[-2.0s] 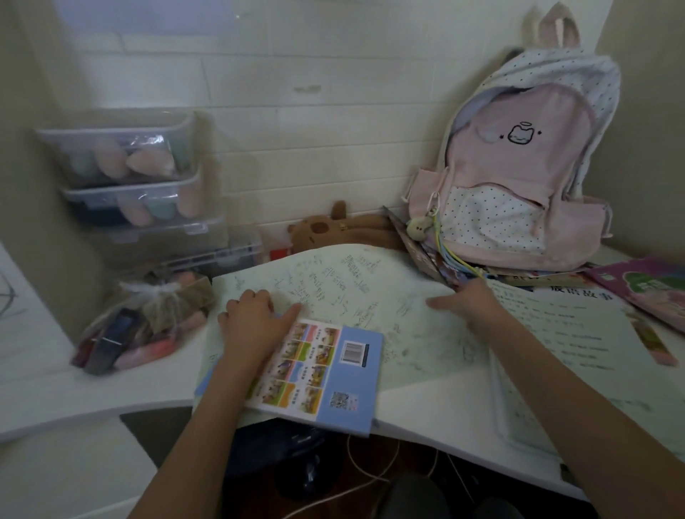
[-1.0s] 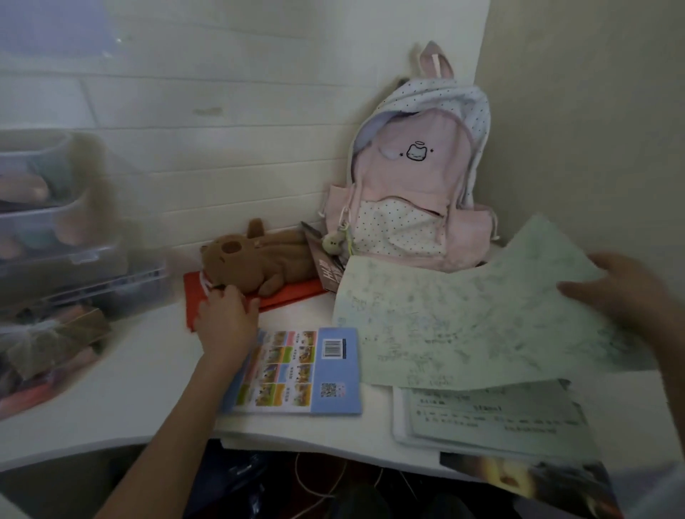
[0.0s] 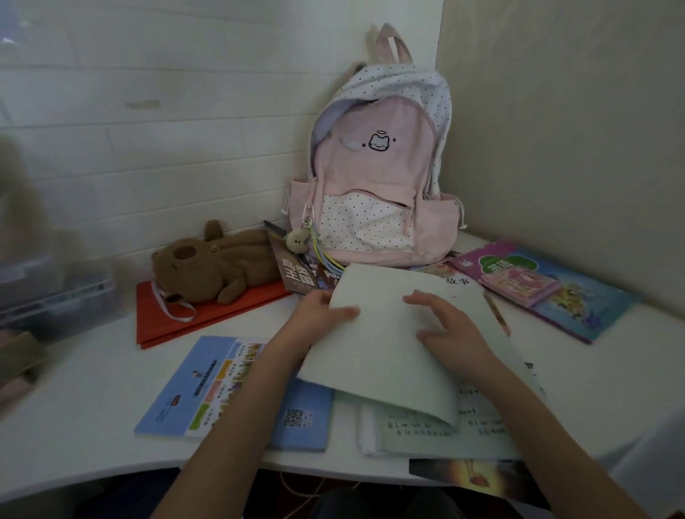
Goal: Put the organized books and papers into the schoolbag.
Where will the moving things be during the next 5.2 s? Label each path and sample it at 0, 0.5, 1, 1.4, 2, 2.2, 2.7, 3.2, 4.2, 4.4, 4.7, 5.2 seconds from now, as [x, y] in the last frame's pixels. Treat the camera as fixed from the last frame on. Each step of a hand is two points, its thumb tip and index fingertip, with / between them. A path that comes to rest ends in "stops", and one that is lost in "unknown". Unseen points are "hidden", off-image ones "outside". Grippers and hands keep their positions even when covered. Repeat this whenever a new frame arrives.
large pale green sheet of paper: [383, 342] [428, 240] [465, 285] [478, 260] [450, 366] [450, 365] [505, 254] [448, 275] [389, 323] [345, 344] [223, 409] [202, 371]
stack of green and white papers: [444, 430] [444, 430] [444, 430] [444, 430] [444, 374] [444, 371] [502, 253] [451, 278] [389, 327] [345, 350] [224, 412] [202, 374]
blue idiom storybook: [219, 391] [219, 391] [219, 391] [219, 391] [219, 391] [219, 391] [219, 391] [219, 391] [197, 386] [230, 339] [220, 269] [247, 287]
left hand: [358, 305]/[350, 299] [391, 258]/[388, 232] [396, 269]/[400, 251] [412, 307]/[414, 293] [370, 300]/[378, 309] [400, 320]/[402, 314] [416, 260]/[416, 250] [365, 264]/[375, 285] [273, 282]/[265, 321] [220, 239]/[229, 281] [128, 171]/[176, 210] [144, 214]/[199, 244]
right hand: [418, 332]/[403, 297] [476, 265]/[505, 210] [514, 258]/[521, 250] [491, 299]/[492, 291] [475, 371]/[507, 329] [473, 363]/[511, 334] [501, 279]/[497, 262] [466, 284]/[460, 285] [437, 322]/[438, 323] [401, 335]/[398, 338] [300, 357]/[298, 358] [288, 314]/[281, 317]

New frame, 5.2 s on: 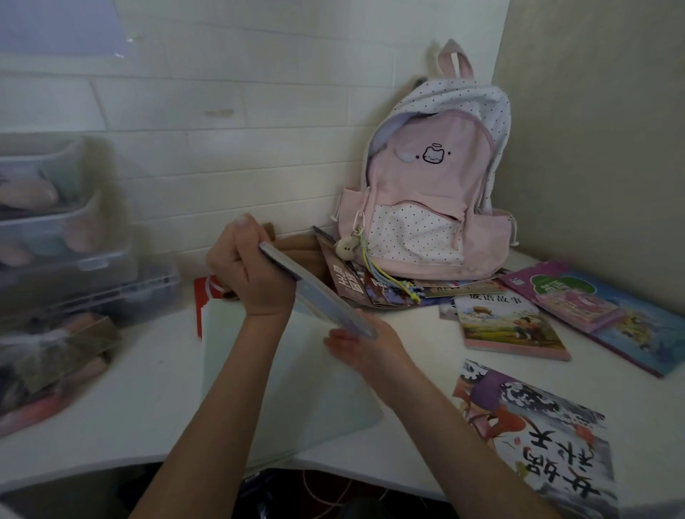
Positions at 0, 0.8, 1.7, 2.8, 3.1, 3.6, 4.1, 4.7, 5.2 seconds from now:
stack of green and white papers: [305, 383] [305, 383] [305, 383] [305, 383] [305, 383] [305, 383] [250, 470] [258, 230] [309, 193]
blue idiom storybook: [318, 291] [544, 365] [529, 363] stops
animal encyclopedia with camel cover: [364, 285] [378, 285] [410, 246] [423, 282] [399, 283] [272, 369] [268, 375] [281, 334] [323, 302]
left hand: [238, 216]/[278, 247] [369, 274]/[346, 275] [373, 230]/[379, 227] [413, 303]/[395, 297] [351, 260]/[356, 277] [231, 353]/[201, 357] [233, 343]/[227, 342] [240, 306]/[247, 300] [303, 330]/[280, 318]
right hand: [346, 319]/[338, 322] [563, 352]/[554, 326] [406, 300]/[418, 256] [438, 295]/[443, 307] [421, 266]/[427, 270] [293, 340]/[319, 328] [299, 348]/[319, 310] [316, 321]/[344, 298] [342, 317]/[351, 315]

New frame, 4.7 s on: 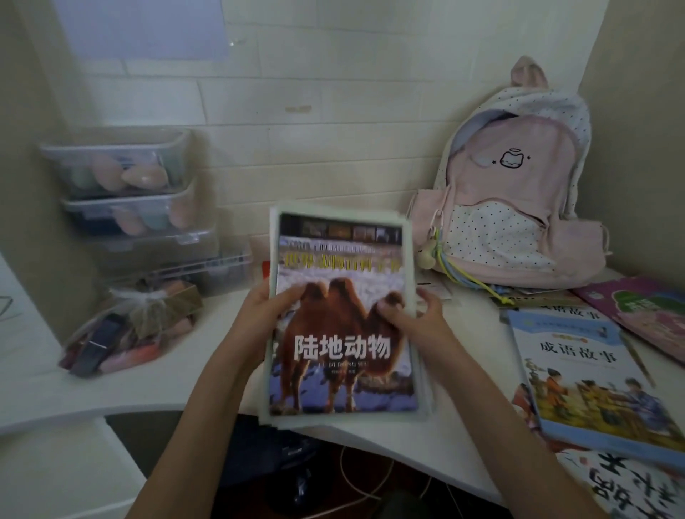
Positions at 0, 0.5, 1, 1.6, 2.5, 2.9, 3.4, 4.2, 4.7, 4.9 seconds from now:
stack of green and white papers: [342, 212] [394, 181] [377, 279] [401, 282] stops
blue idiom storybook: [589, 380] [589, 380] [589, 380] [589, 380] [589, 380] [625, 392] [634, 395] [599, 392] stops
animal encyclopedia with camel cover: [342, 316] [386, 289] [364, 356] [386, 349] stops
blue and pink English textbook: [642, 312] [642, 312] [642, 312] [642, 312] [642, 312] [642, 312] [642, 312] [642, 312] outside outside
small pink notebook: [661, 325] [661, 325] [661, 325] [661, 325] [661, 325] [661, 325] [661, 325] [675, 317] [663, 300] outside
left hand: [307, 286]/[312, 282] [363, 315]/[341, 302] [336, 353]/[309, 347] [362, 354]/[323, 306] [503, 306]/[507, 304] [501, 295]/[506, 291] [522, 302]/[505, 277] [528, 310]/[520, 296] [677, 320]/[682, 334] [678, 333]/[676, 325]
right hand: [374, 308]/[401, 291] [401, 307]/[409, 307] [379, 346]/[411, 335] [503, 351]/[510, 326] [545, 357]/[550, 330] [597, 348]/[591, 333] [615, 359]/[636, 334] outside outside outside

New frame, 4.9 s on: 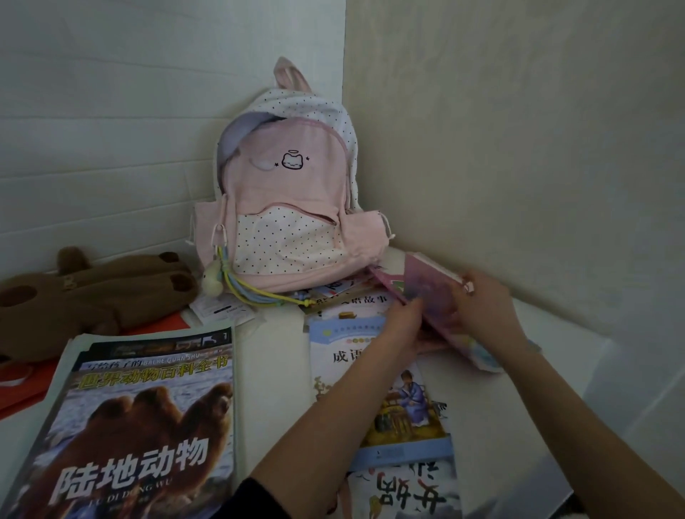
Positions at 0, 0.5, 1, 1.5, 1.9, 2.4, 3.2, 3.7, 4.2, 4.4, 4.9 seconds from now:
blue and pink English textbook: [444, 321] [445, 343] [404, 304] [167, 410] [127, 457] [133, 454] [143, 449] [124, 445] stops
small pink notebook: [431, 280] [470, 304] [463, 309] [454, 315] stops
pink polka-dot backpack: [289, 195] [289, 195] [289, 195] [289, 195] [289, 195] [289, 195] [289, 195] [289, 195] [293, 196] [302, 194] [309, 196]
bunch of thin folktale picture books: [337, 292] [337, 292] [337, 292] [337, 292] [337, 292] [337, 292] [337, 292] [337, 292] [308, 288] [310, 287] [319, 287]
left hand: [432, 303]/[431, 295] [390, 308]/[381, 300] [340, 292]/[369, 290] [110, 397]/[110, 387] [55, 477]/[39, 463] [61, 461]/[42, 461] [44, 431]/[55, 419] [98, 370]/[84, 346] [272, 296]/[277, 275] [279, 263]/[294, 234] [277, 262]/[297, 229]
right hand: [451, 280]/[450, 290] [460, 320]/[453, 308] [420, 302]/[429, 302] [218, 378]/[218, 326] [179, 425]/[191, 368] [190, 427]/[227, 386] [191, 426]/[213, 373] [263, 331]/[270, 324] [321, 294]/[315, 267] [299, 319]/[312, 268] [302, 306]/[310, 275]

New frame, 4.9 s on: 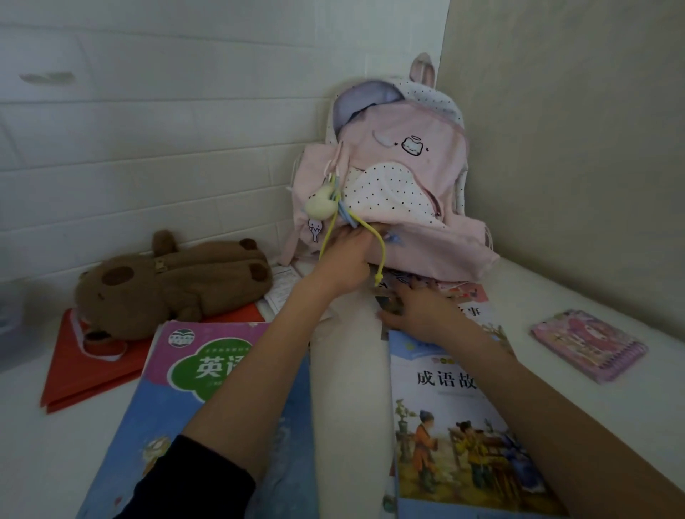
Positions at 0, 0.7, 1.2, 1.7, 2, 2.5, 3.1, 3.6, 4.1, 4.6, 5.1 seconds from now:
pink polka-dot backpack: [398, 187] [405, 193] [395, 217] [396, 215] [389, 218] [389, 218] [391, 217] [401, 212] [402, 214] stops
bunch of thin folktale picture books: [401, 291] [411, 299] [397, 322] [413, 309] [414, 307] [349, 309] [340, 310] [339, 303] [367, 320] [359, 317] [377, 329]
left hand: [357, 260]/[381, 224] [389, 357]/[382, 327] [389, 344]/[381, 355] [381, 340]/[382, 337] [398, 347]/[390, 323] [411, 347]/[403, 314] [353, 312]/[345, 306] [355, 293]/[356, 294] [380, 337]/[378, 320] [371, 299]/[388, 310] [336, 337]/[350, 313]
right hand: [379, 310]/[389, 275] [417, 294]/[416, 290] [426, 315]/[422, 320] [433, 298]/[451, 318] [433, 296]/[446, 317] [362, 322]/[359, 319] [445, 288]/[426, 275] [471, 316]/[477, 306] [461, 309]/[472, 306] [417, 318]/[384, 307] [416, 355]/[408, 330]

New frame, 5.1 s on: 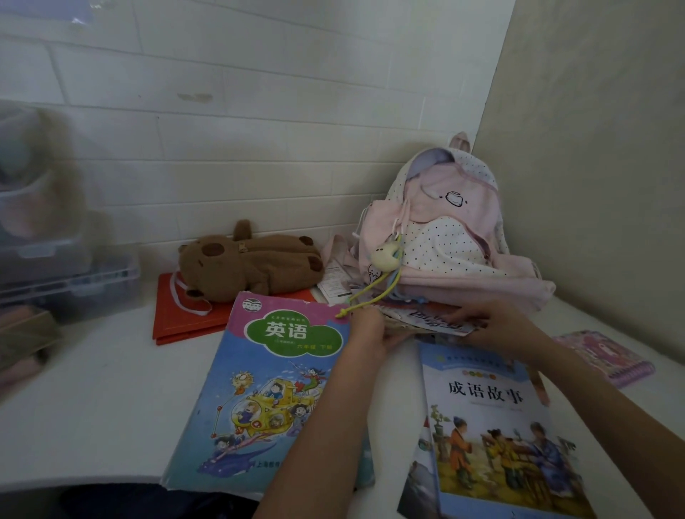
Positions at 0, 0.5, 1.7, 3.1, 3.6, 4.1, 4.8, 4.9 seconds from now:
bunch of thin folktale picture books: [417, 317] [440, 326] [491, 369] [450, 267] [446, 270] [463, 270] [439, 264] [433, 261]
left hand: [379, 322]/[393, 304] [418, 314]/[432, 324] [410, 271]/[467, 307] [410, 301]/[408, 273] [362, 254]/[392, 255] [403, 284]/[411, 280] [391, 273]/[406, 273] [389, 269]/[413, 271]
right hand: [448, 343]/[443, 321] [455, 295]/[444, 326] [506, 332]/[505, 335] [503, 295]/[523, 297] [523, 281]/[526, 290] [524, 294]/[541, 299] [479, 287]/[502, 297] [467, 281]/[475, 289]

